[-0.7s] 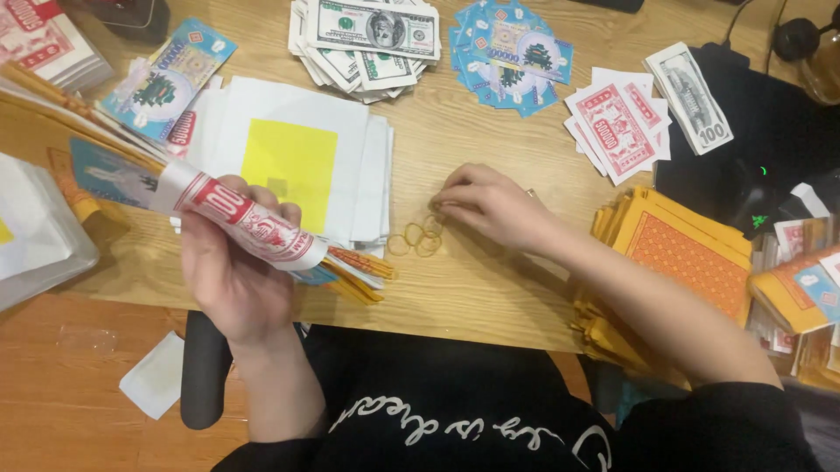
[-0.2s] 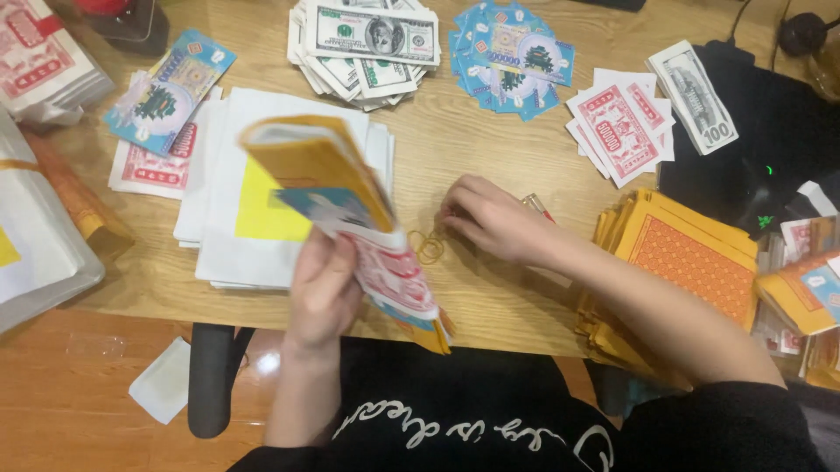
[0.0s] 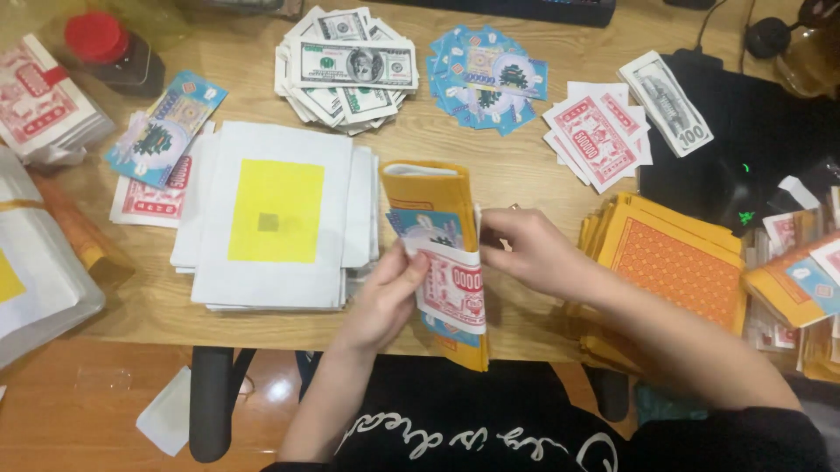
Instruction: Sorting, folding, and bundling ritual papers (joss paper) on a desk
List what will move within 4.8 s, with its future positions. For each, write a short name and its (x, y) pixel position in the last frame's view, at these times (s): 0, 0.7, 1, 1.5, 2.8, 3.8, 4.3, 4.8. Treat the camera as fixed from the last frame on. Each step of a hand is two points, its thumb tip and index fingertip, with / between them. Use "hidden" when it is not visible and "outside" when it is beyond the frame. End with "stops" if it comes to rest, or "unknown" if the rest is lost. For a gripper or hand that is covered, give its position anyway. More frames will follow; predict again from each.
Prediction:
folded yellow joss paper bundle with banknotes: (440, 262) (486, 286) (492, 333) (495, 320) (476, 216) (544, 194) (588, 282) (607, 320)
left hand: (417, 262)/(426, 222) (471, 276)/(483, 253) (480, 308)/(497, 298) (486, 306)/(507, 285) (515, 264)/(510, 270) (485, 216)/(483, 165) (520, 284)/(532, 250) (532, 322)/(554, 266)
right hand: (464, 252)/(460, 242) (523, 285)/(505, 251) (536, 322)/(508, 305) (562, 315)/(557, 323) (521, 231)/(520, 231) (542, 221)/(534, 221) (653, 243)/(660, 225) (681, 335)/(675, 309)

